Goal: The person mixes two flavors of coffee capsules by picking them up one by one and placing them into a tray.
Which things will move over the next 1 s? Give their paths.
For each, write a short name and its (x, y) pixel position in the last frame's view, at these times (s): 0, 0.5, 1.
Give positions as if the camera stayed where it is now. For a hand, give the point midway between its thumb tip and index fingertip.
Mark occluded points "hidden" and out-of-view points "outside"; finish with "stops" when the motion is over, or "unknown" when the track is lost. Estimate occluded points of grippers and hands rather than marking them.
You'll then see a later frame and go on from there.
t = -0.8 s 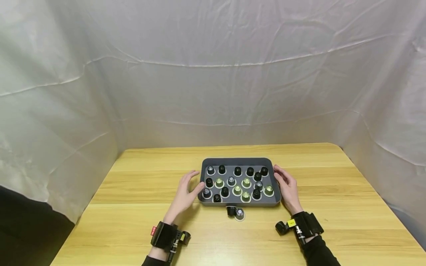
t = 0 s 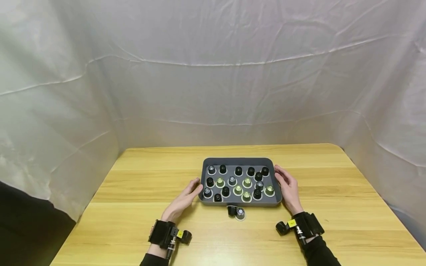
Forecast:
right hand: (274, 170) (270, 167) (240, 187)

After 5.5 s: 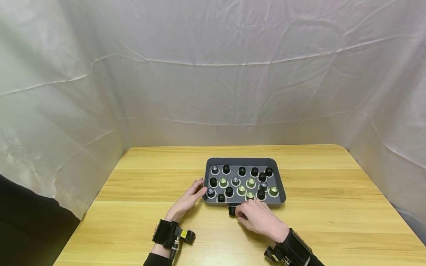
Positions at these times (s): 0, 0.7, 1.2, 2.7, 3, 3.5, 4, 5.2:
right hand: (237, 220) (237, 219) (235, 220) (234, 218) (236, 220) (236, 220) (238, 215) (244, 210)

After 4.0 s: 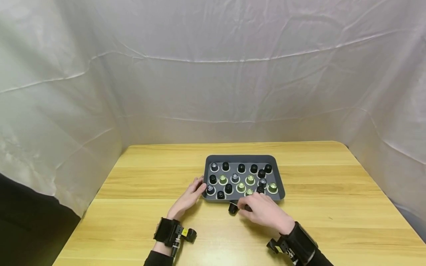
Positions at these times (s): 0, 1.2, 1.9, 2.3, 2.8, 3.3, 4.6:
silver-gray coffee capsule: (247, 208) (249, 208) (249, 208) (249, 210) (249, 215) (251, 193) (248, 184)
right hand: (237, 212) (243, 207) (247, 211) (247, 213) (246, 217) (245, 193) (274, 168)

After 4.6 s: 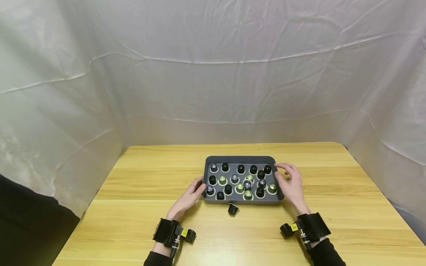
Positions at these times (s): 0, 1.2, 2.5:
left hand: (203, 181) (232, 210) (238, 204)

